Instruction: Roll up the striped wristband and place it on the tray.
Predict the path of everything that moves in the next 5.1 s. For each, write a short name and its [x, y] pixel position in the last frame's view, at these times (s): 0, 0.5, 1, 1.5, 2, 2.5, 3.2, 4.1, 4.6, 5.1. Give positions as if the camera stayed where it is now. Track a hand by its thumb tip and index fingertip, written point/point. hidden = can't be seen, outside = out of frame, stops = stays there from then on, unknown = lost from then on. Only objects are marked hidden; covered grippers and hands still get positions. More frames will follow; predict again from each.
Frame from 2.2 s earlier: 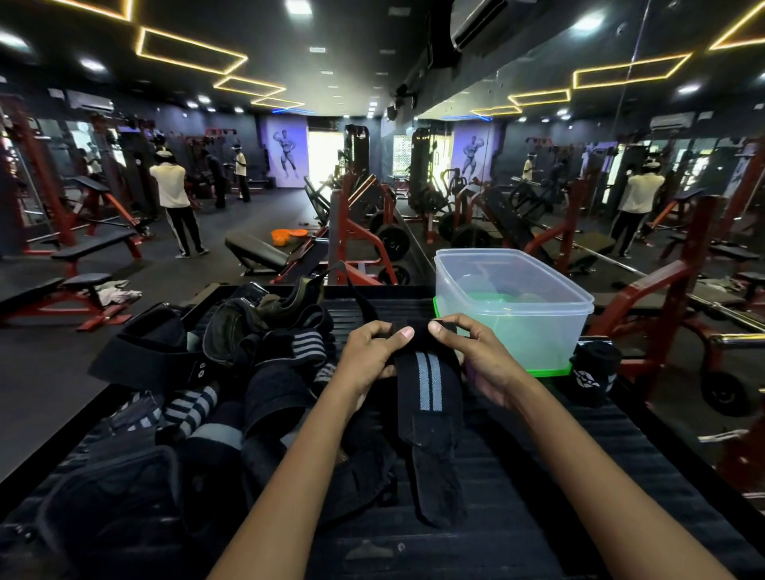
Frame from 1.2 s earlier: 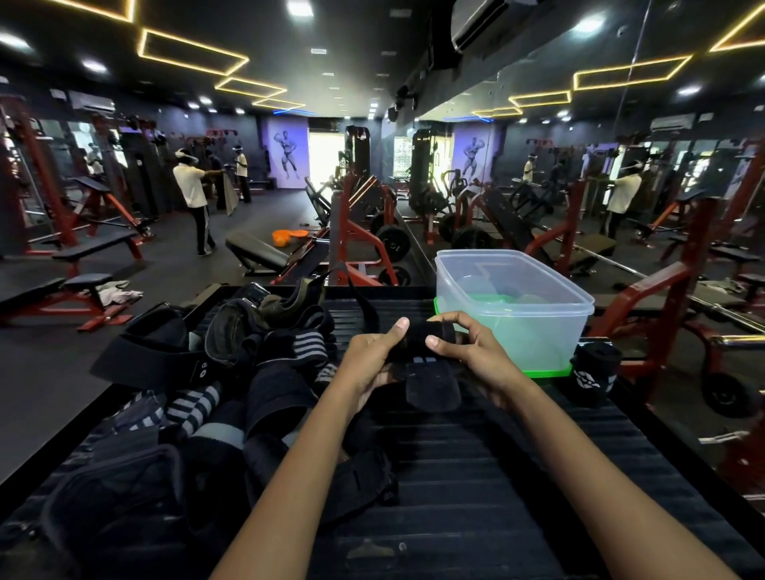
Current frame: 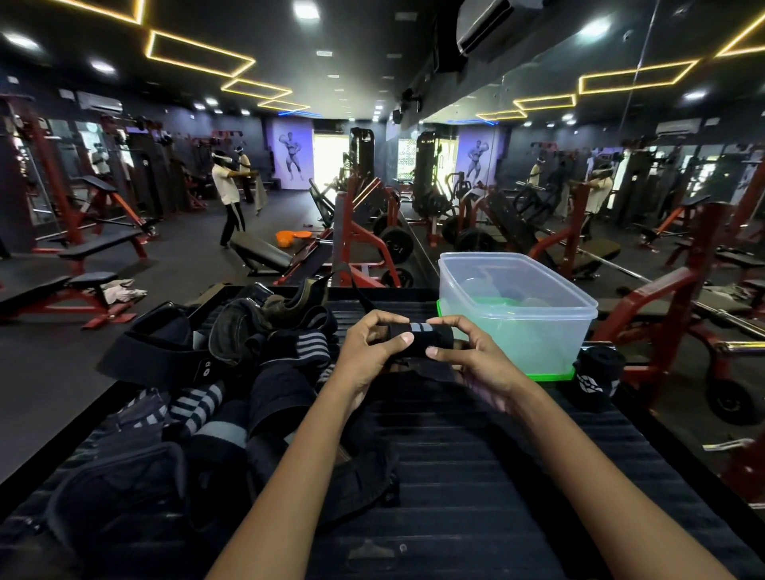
black wrist wrap with two grey stripes and logo: [421, 338] [426, 344] [431, 341] [425, 346] [425, 347] [426, 344] [433, 350] [468, 382] [490, 367] [489, 379]
left hand: [411, 338]/[409, 325] [418, 347]/[415, 332] [425, 341]/[418, 319] [416, 329]/[412, 342] [417, 339]/[408, 338] [422, 344]/[411, 336] [433, 340]/[425, 329] [490, 380]/[461, 372] [482, 379]/[472, 369] [484, 405]/[484, 362]
right hand: [425, 356]/[425, 326] [433, 366]/[424, 331] [430, 343]/[429, 326] [424, 359]/[424, 330] [432, 368]/[421, 329] [435, 360]/[421, 329] [434, 343]/[433, 337] [499, 383]/[495, 375] [505, 375]/[514, 350] [491, 405]/[491, 372]

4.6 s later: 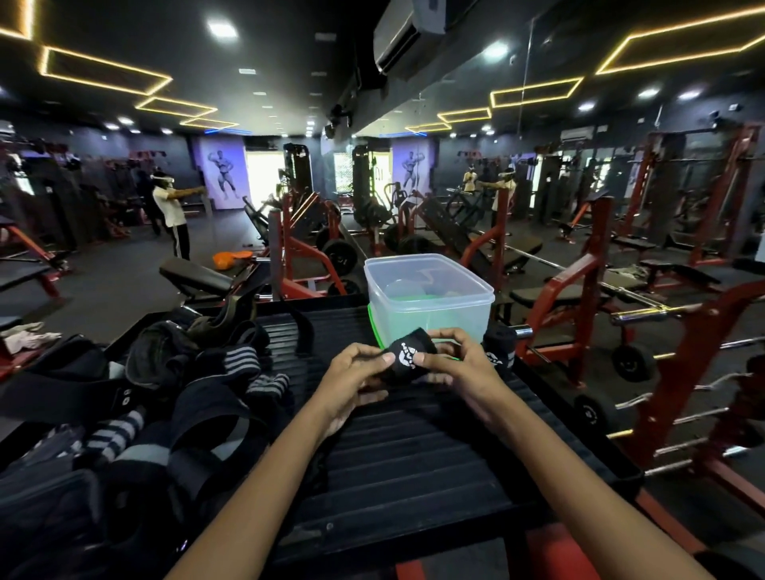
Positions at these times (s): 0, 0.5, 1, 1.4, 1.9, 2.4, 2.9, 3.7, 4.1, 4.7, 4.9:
black wrist wrap with two grey stripes and logo: [408, 356] [408, 367] [480, 354] [474, 353] [468, 354] stops
black and grey multi-striped wrist wrap: [269, 385] [269, 385] [269, 385] [269, 385] [269, 385] [269, 385] [269, 385] [282, 387] [302, 357] [302, 326] [324, 305]
left hand: [396, 366]/[388, 359] [400, 389]/[398, 351] [380, 376]/[374, 360] [379, 373]/[377, 364] [380, 373]/[379, 365] [379, 374]/[378, 363] [282, 367]/[270, 341] [265, 404]/[261, 393] [262, 400]/[264, 376] [245, 400]/[247, 383] [240, 393]/[239, 379]
right hand: [414, 360]/[423, 337] [405, 388]/[405, 359] [461, 367]/[485, 350] [458, 366]/[485, 349] [453, 367]/[490, 351] [432, 356]/[451, 344] [309, 377]/[309, 359] [302, 389]/[290, 383] [336, 342]/[333, 334] [353, 307]/[359, 293] [381, 282]/[398, 270]

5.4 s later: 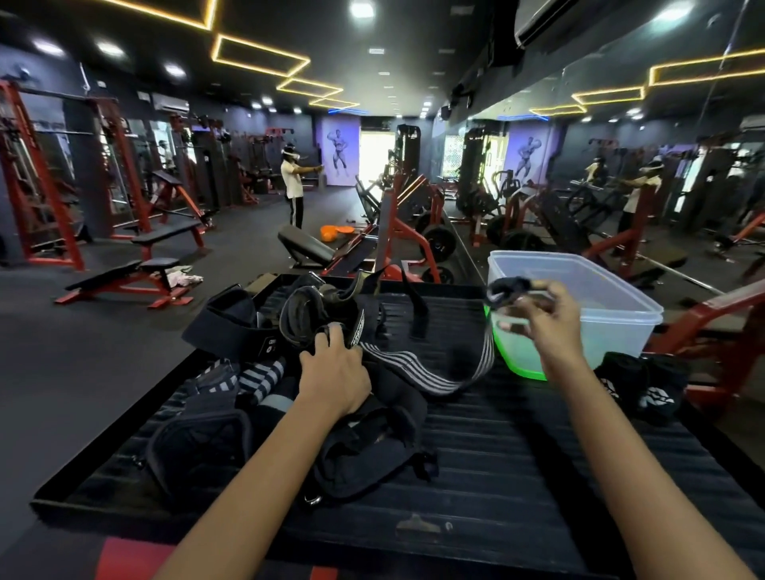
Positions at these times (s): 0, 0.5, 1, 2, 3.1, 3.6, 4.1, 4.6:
black and grey multi-striped wrist wrap: [448, 383] [430, 382] [426, 375] [477, 386] [488, 426] [462, 419] [477, 422] [491, 422]
left hand: [356, 364]/[349, 356] [356, 344]/[358, 363] [336, 362]/[352, 308] [374, 363]/[365, 361] [376, 368]/[366, 367] [374, 371]/[365, 362] [370, 368]/[360, 369] [373, 370]/[363, 371]
right hand: [510, 306]/[515, 296] [433, 369]/[453, 372] [443, 374]/[462, 365] [468, 357]/[483, 350] [448, 392]/[452, 366] [376, 359]/[370, 355] [412, 385]/[413, 357] [456, 383]/[446, 354]

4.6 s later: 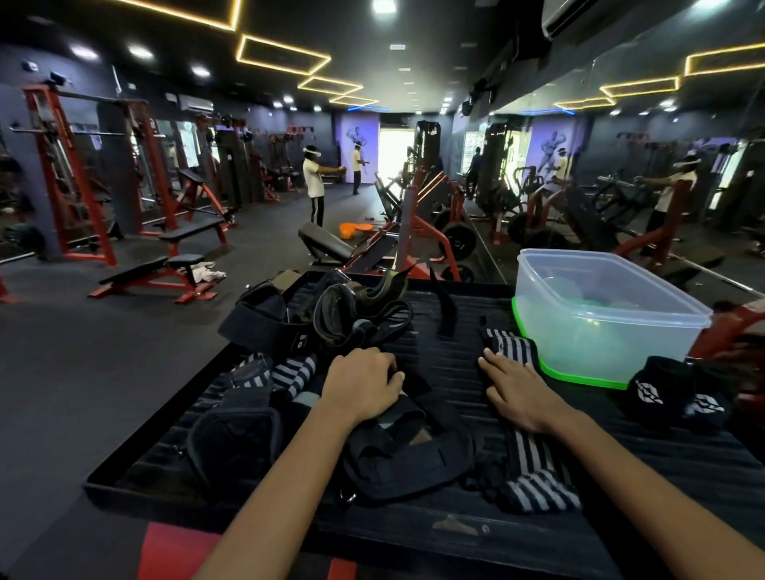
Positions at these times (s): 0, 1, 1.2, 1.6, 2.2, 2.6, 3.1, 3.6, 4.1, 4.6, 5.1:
black and grey multi-striped wrist wrap: [524, 425] [510, 398] stops
black and grey multi-striped wrist wrap: [293, 374] [293, 374] [293, 374] [293, 374] [293, 374] [293, 374] [293, 374] [293, 374] [293, 374] [293, 374] [309, 380]
olive and black padded strap: [337, 313] [337, 313] [337, 313] [337, 313] [337, 313] [328, 304] [347, 322] [313, 322] [330, 336] [328, 322] [316, 318]
left hand: [404, 368]/[393, 369] [304, 369]/[304, 364] [288, 369]/[297, 385] [245, 372]/[263, 387] [266, 367]/[261, 356] [269, 366]/[271, 344] [266, 363]/[266, 334] [230, 295]/[229, 288] [321, 345]/[331, 318] [316, 339]/[320, 320] [304, 371]/[316, 358]
right hand: [486, 383]/[476, 354] [397, 391]/[384, 371] [389, 370]/[378, 366] [258, 369]/[267, 386] [266, 363]/[281, 378] [318, 324]/[325, 296] [355, 327]/[361, 297] [304, 349]/[304, 292] [391, 354]/[392, 340] [424, 359]/[421, 350] [342, 391]/[341, 373]

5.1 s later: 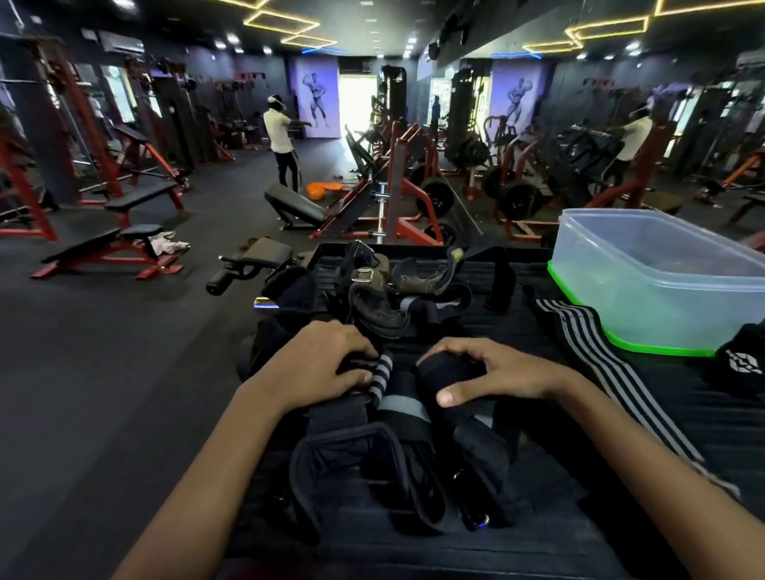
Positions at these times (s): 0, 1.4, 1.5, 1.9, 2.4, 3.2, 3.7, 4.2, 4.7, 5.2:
black and grey multi-striped wrist wrap: [377, 378] [406, 306] [405, 300] [359, 272] [362, 299] [348, 320] [388, 301] [526, 296] [596, 336] [578, 370]
left hand: [374, 369]/[381, 352] [377, 326]/[369, 303] [388, 334]/[365, 304] [369, 314]/[366, 305] [349, 300]/[356, 288] [325, 287]/[334, 277] [400, 330]/[386, 272] [520, 249]/[499, 241] [551, 282]/[529, 273] [504, 299]/[480, 267]
right hand: [439, 395]/[422, 370] [415, 285]/[419, 257] [408, 276]/[414, 250] [384, 243]/[400, 227] [372, 324]/[375, 275] [395, 349]/[374, 323] [403, 311]/[393, 301] [538, 338]/[519, 308] [646, 408]/[651, 410] [648, 448]/[672, 462]

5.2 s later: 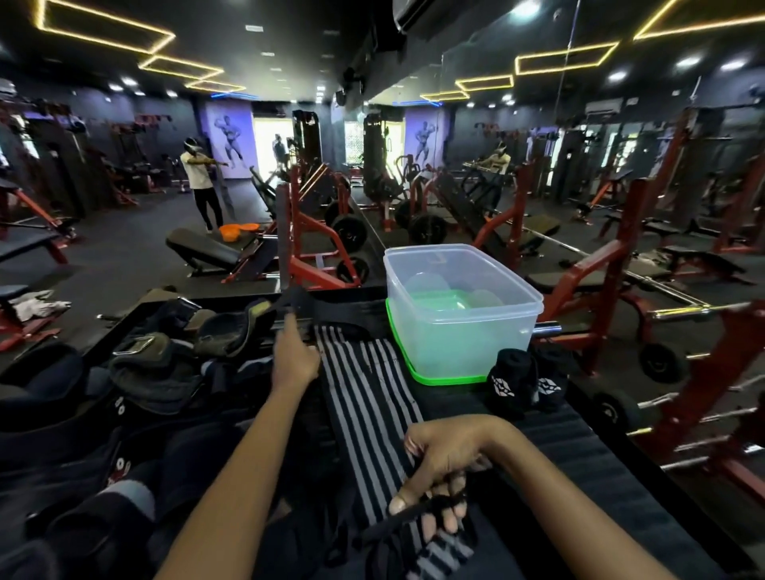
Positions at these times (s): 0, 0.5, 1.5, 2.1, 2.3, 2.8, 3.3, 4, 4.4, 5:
black and grey multi-striped wrist wrap: [362, 419] [356, 426] [349, 408] [351, 423] [348, 420] [340, 413] [336, 413] [343, 422] stops
left hand: [317, 346]/[294, 316] [287, 344]/[292, 310] [394, 492]/[404, 481] [382, 488]/[368, 482] [375, 483]/[365, 468] [378, 491]/[364, 462] [369, 467]/[363, 468] [364, 464]/[353, 452] [359, 452]/[354, 453] [369, 462]/[355, 451]
right hand: [395, 501]/[412, 513] [394, 498]/[414, 501] [406, 479]/[387, 456] [391, 473]/[386, 441] [394, 489]/[386, 465] [387, 478]/[380, 457] [372, 479]/[372, 453] [367, 470]/[375, 446] [371, 474]/[380, 451] [364, 459]/[364, 447]

